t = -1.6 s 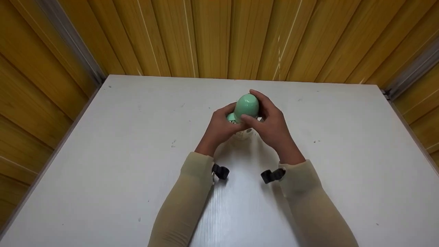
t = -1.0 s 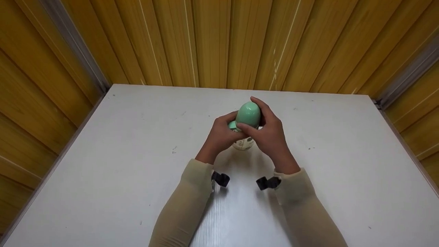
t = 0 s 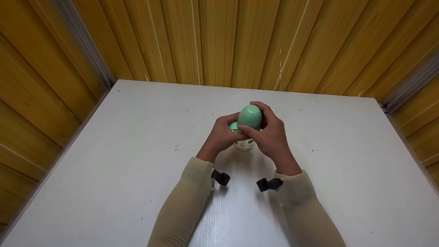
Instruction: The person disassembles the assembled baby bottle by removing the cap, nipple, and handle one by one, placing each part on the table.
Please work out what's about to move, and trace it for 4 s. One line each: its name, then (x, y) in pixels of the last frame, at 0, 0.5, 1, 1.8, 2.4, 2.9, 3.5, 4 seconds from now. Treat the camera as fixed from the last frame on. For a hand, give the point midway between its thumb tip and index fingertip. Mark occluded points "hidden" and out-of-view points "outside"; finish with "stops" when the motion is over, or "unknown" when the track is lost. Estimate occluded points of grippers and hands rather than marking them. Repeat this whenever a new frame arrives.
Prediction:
left hand: (257, 126) (258, 128) (258, 130) (257, 133) (257, 137) (257, 137) (257, 131) (258, 123)
right hand: (248, 117) (249, 119) (249, 121) (249, 123) (250, 124) (250, 126) (251, 120) (250, 113)

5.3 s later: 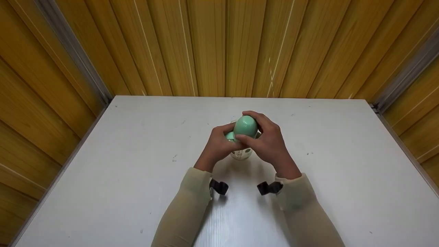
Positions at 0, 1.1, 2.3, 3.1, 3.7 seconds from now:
green dome bottle cap: (246, 128) (247, 131) (248, 130) (253, 125) (257, 124)
left hand: (252, 135) (253, 144) stops
right hand: (243, 127) (244, 131) (247, 130) (255, 122) (258, 119)

